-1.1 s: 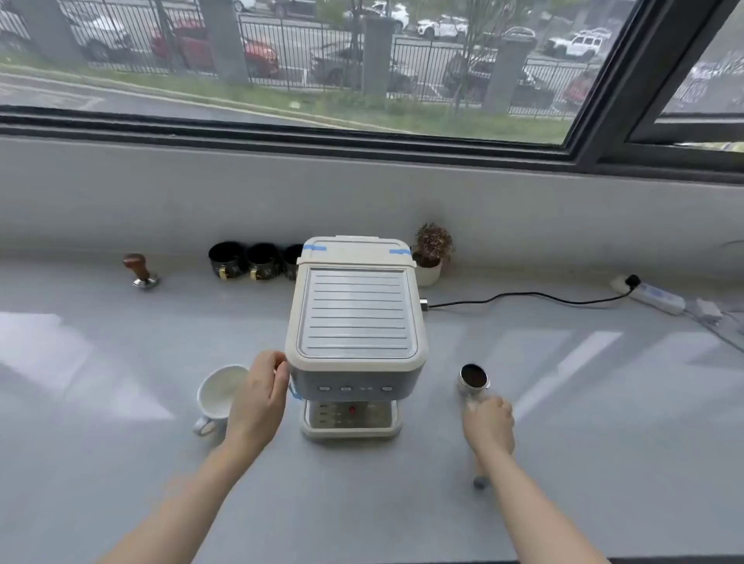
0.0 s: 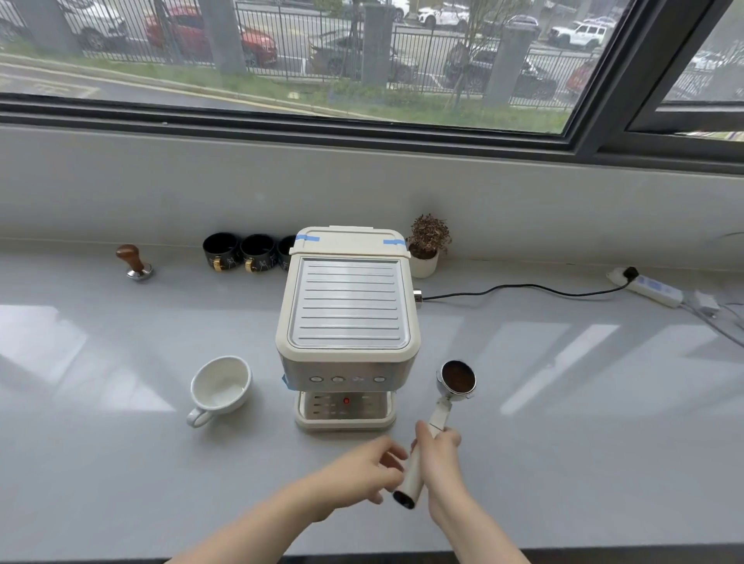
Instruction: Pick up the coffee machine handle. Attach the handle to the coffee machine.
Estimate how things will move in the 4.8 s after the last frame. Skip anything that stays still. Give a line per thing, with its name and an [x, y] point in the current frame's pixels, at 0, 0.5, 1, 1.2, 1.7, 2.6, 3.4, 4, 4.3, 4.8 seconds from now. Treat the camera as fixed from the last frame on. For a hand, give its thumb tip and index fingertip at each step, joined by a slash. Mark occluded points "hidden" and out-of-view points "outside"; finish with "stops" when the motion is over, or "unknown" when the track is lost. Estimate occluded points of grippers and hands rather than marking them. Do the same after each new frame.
cream-handled portafilter: [437, 423] [400, 428] [343, 446] [326, 448] [302, 416] [286, 393] [327, 418] [344, 421] stops
left hand: [398, 479]/[408, 462] [389, 469]/[398, 465] [315, 485]/[316, 483] [300, 487]/[298, 487] [294, 446]/[289, 446] [281, 413]/[283, 412] [343, 439]/[333, 453] [364, 437]/[353, 454] [361, 435]/[350, 452] [355, 432]/[348, 450]
right hand: [422, 426]/[430, 430] [384, 441]/[393, 448] [427, 284]/[423, 275] [378, 277]/[388, 260] [376, 280]/[386, 258] [376, 280]/[387, 258] [386, 278]/[389, 257] stops

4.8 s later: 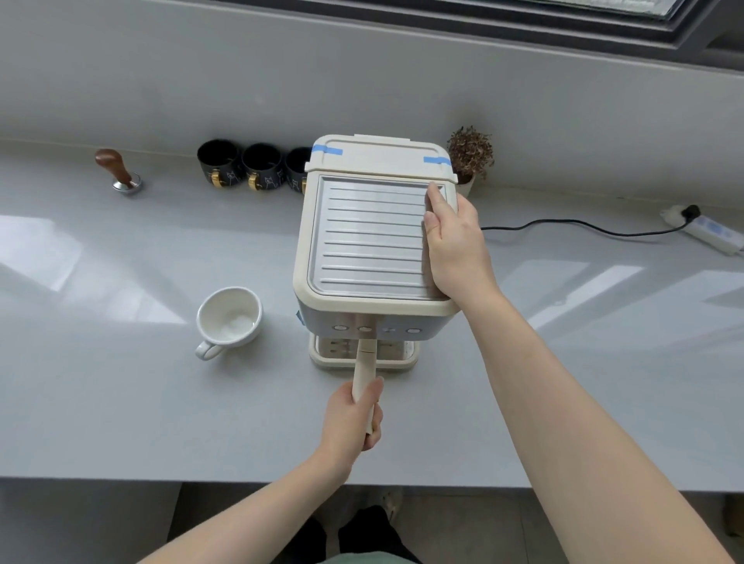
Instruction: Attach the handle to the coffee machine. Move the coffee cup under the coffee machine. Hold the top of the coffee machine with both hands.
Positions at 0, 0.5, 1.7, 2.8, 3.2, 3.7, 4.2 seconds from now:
white coffee cup: [229, 317] [228, 318] [345, 349] [382, 359] stops
left hand: [379, 380]/[371, 399] [197, 334]/[194, 338] [315, 354]/[320, 374] [343, 342]/[321, 271] stops
right hand: [432, 209]/[432, 180] [433, 208]/[431, 179] [434, 207]/[434, 179] [439, 250]/[429, 233] [391, 328]/[445, 286] [389, 327]/[439, 288] [419, 340]/[451, 291]

